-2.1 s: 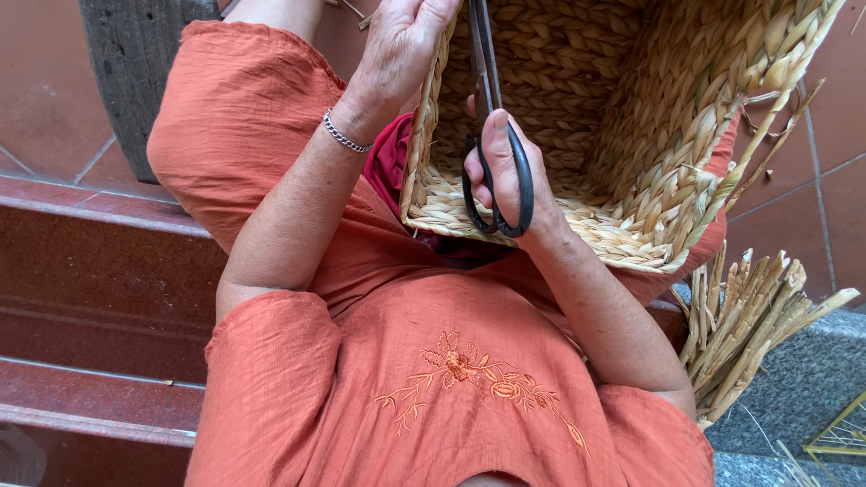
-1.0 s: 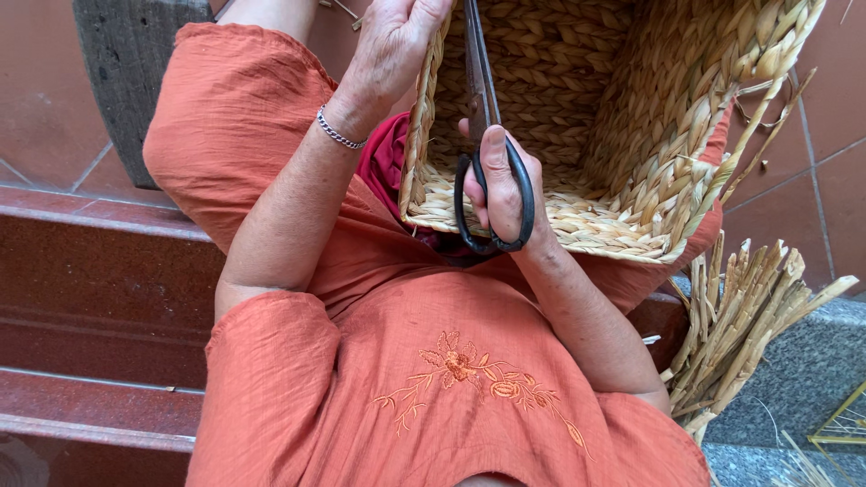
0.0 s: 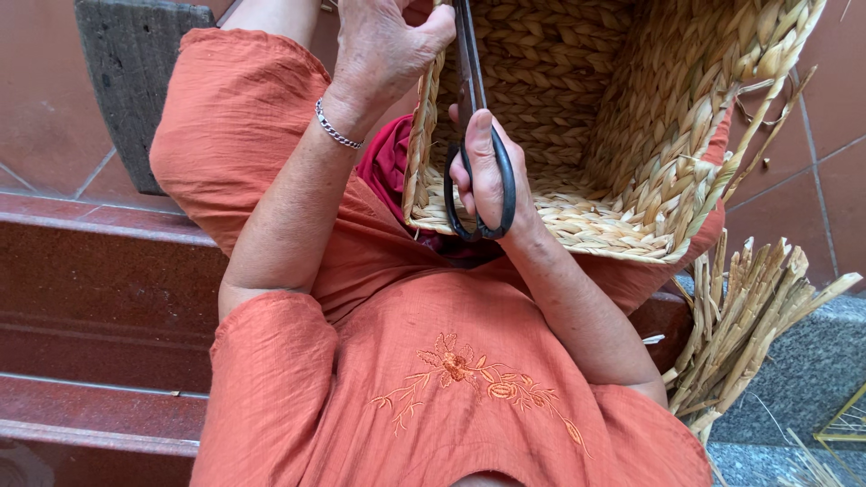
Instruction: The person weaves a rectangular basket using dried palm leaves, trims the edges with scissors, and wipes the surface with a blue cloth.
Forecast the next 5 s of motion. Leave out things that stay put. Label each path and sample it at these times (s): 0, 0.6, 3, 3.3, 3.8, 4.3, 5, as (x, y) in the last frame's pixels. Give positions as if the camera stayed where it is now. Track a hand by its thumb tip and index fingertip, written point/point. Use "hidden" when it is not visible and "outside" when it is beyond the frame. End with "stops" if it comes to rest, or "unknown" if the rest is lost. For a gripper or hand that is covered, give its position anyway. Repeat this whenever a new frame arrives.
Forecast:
woven rectangular basket: (590, 108) (590, 108) hidden (585, 108) (571, 99) (563, 114) (550, 140)
black-handled metal scissors: (475, 122) (471, 121) (497, 124) (483, 115) (599, 157) (806, 251) (805, 246)
right hand: (485, 117)/(451, 115) (483, 117)/(447, 115) (485, 140)/(484, 129) (468, 129)/(466, 116) (596, 184)/(579, 152) (776, 257)/(771, 228) (851, 324)/(770, 223)

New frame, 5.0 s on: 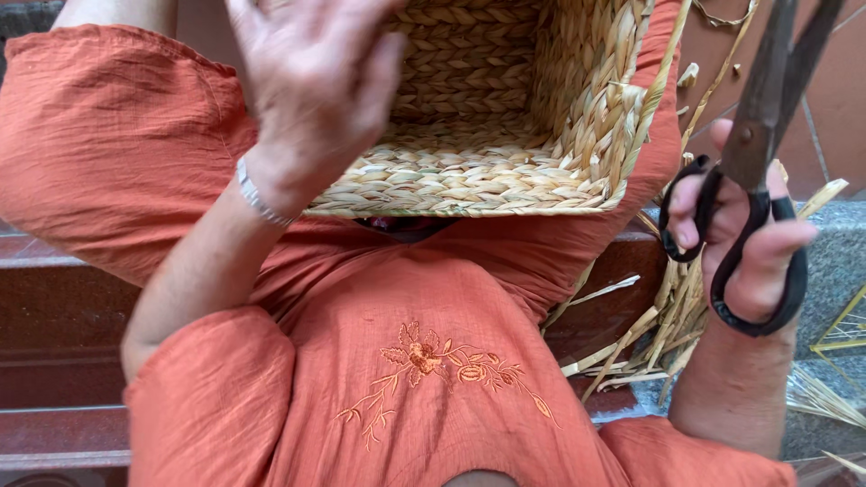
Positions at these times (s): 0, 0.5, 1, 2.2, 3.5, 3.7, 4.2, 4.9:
woven rectangular basket: (467, 81) (463, 89) (458, 103) (519, 103) (516, 106) (518, 106) (527, 100) (536, 100)
black-handled metal scissors: (751, 156) (688, 156) (680, 155) (576, 169) (569, 180) (563, 176) (618, 132) (566, 111)
left hand: (383, 31)/outside (529, 124)/(516, 122) (540, 149)/(535, 146) (548, 132)/(549, 126) (550, 145)/(544, 144) (556, 137)/(551, 135) (520, 51)/(527, 34) (572, 34)/(575, 37)
right hand: (801, 234)/(717, 138) (653, 222)/(715, 124) (655, 234)/(707, 136) (558, 213)/(625, 189) (529, 206)/(602, 203) (524, 203)/(597, 205) (590, 130)/(606, 158) (584, 76)/(552, 121)

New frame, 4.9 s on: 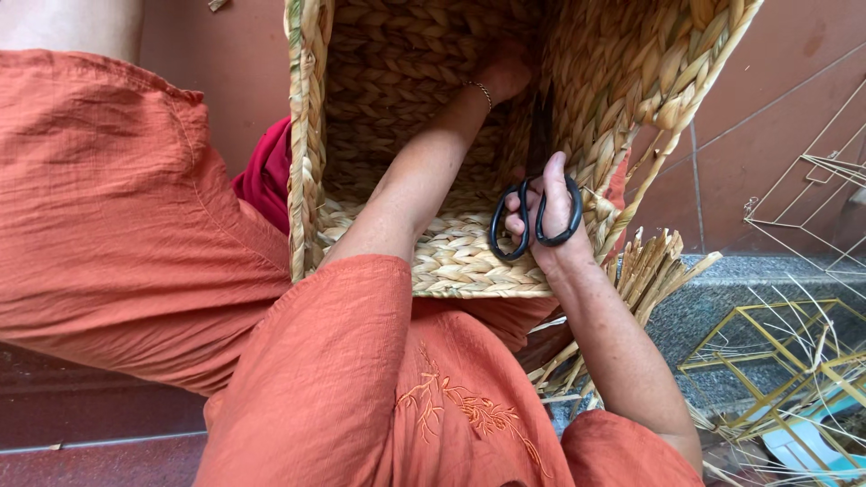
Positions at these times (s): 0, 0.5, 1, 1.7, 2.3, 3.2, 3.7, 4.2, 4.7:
woven rectangular basket: (487, 122) (483, 126) (495, 132) (497, 130) (500, 129) (461, 115) (500, 181) (489, 172) (472, 155)
black-handled metal scissors: (539, 173) (534, 172) (525, 166) (519, 148) (519, 147) (603, 212) (690, 264) (677, 237) (504, 229)
left hand: (530, 63)/(531, 66) (513, 92)/(512, 92) (510, 81)/(506, 88) (508, 78)/(512, 77) (511, 77)/(514, 73) (458, 62)/(460, 39) (282, 163)/(196, 65) (303, 189)/(247, 97) (312, 176)/(251, 99)
right hand: (563, 147)/(521, 176) (556, 145)/(525, 178) (535, 136)/(514, 176) (526, 117)/(507, 154) (519, 121)/(506, 154) (617, 255)/(570, 210) (658, 269)/(673, 237) (627, 258)/(679, 214) (504, 261)/(520, 216)

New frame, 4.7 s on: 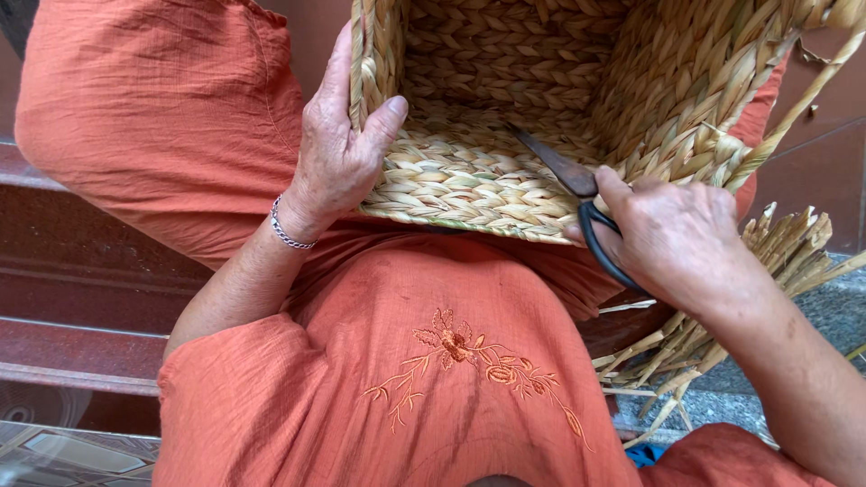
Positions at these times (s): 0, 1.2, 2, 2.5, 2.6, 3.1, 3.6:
woven rectangular basket: (555, 95) (567, 78) (630, 25) outside outside outside outside
black-handled metal scissors: (585, 189) (776, 155) outside (754, 142) (762, 141) (768, 168) (779, 186)
left hand: (396, 106)/(353, 26) (355, 14)/outside outside (384, 114)/(368, 0) (373, 57)/outside (359, 45)/outside (522, 134)/(581, 72)
right hand: (579, 222)/(605, 178) (735, 200)/(760, 142) outside (725, 172)/(717, 135) (722, 179)/(726, 133) (712, 193)/(793, 157) (713, 232)/(810, 190)

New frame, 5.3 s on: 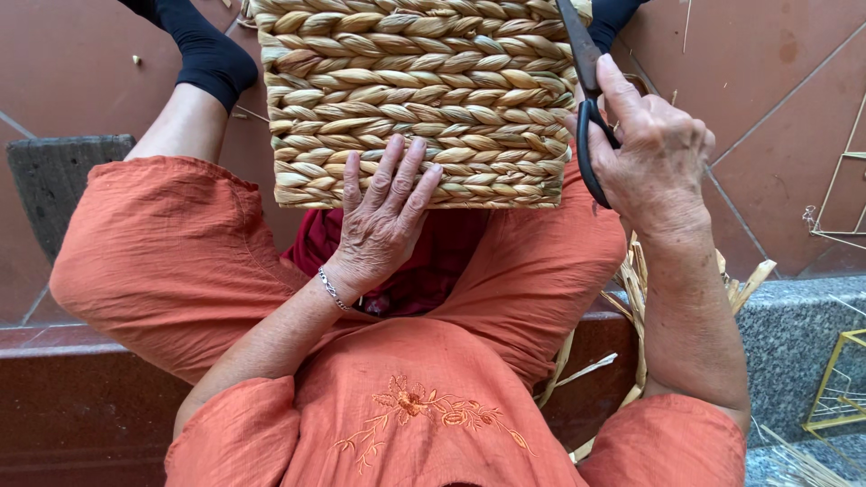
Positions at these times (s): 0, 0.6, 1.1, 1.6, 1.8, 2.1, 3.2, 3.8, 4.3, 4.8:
woven rectangular basket: (419, 88) (429, 80) (444, 73) (440, 49) (429, 80) (432, 83) (420, 113) (386, 100) (367, 94) (385, 118)
black-handled metal scissors: (590, 84) (728, 29) outside (609, 133) (573, 150) (579, 153) (620, 206) (625, 332) (561, 327) (569, 326)
left hand: (417, 202)/(436, 166) (276, 56)/outside unknown
right hand: (578, 121)/(609, 65) (690, 46)/(683, 43) outside (624, 171)/(589, 146) (569, 178)/(548, 162) (566, 178)/(576, 152) (590, 236)/(637, 208) (613, 346)/(652, 342) (585, 364)/(595, 360) (681, 397)/(702, 397)

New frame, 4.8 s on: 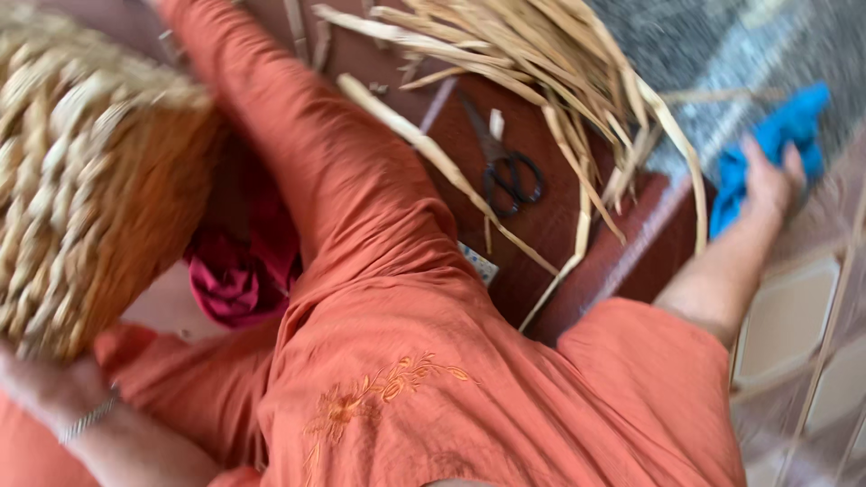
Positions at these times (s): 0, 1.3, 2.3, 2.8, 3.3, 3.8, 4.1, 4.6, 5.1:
woven rectangular basket: (88, 189) (95, 150) (37, 145) (15, 157) (17, 170) (28, 132) (43, 144) (63, 181) (73, 171)
blue cloth: (771, 152) outside outside outside outside outside outside outside outside
left hand: (11, 312)/(31, 267) (85, 295)/(80, 257) (83, 283)/(23, 278) (80, 283)/(28, 276) (70, 294)/(28, 280) (86, 287)/(85, 266) (87, 294)/(84, 271) (83, 283)/(24, 289) (77, 285)/(23, 285)
right hand: (647, 123)/(670, 102) (103, 166)/(68, 139) outside outside unknown

